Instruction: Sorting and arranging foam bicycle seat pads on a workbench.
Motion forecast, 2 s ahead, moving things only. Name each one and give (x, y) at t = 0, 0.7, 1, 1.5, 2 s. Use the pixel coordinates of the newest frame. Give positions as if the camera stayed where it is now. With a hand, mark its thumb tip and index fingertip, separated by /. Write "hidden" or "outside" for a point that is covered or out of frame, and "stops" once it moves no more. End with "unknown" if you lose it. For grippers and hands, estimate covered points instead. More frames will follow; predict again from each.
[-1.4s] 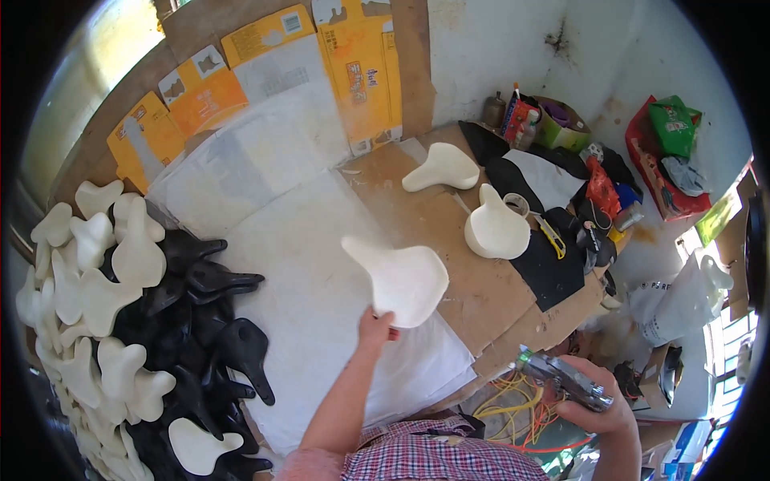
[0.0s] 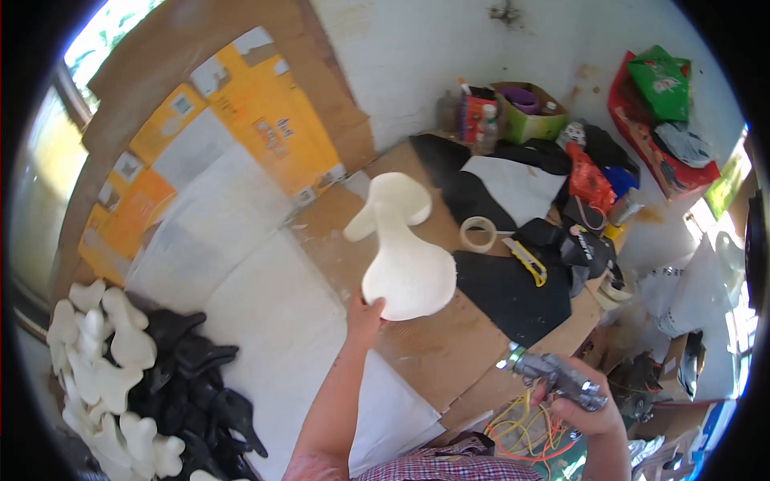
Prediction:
white foam seat pad: (407, 272) (130, 325) (131, 338) stops
white foam seat pad: (399, 196) (399, 196) (399, 196) (384, 198) (306, 314)
metal spray gun: (556, 376) (499, 417) (501, 362) (546, 335) (476, 366)
left hand: (384, 301)/(372, 286) (170, 359)/(176, 347) (311, 252)/(318, 252) (385, 231)/(378, 227) (301, 343)/(297, 335)
right hand: (550, 409)/(545, 363) (493, 448)/(491, 406) (489, 386)/(487, 355) (539, 365)/(537, 327) (472, 404)/(456, 350)

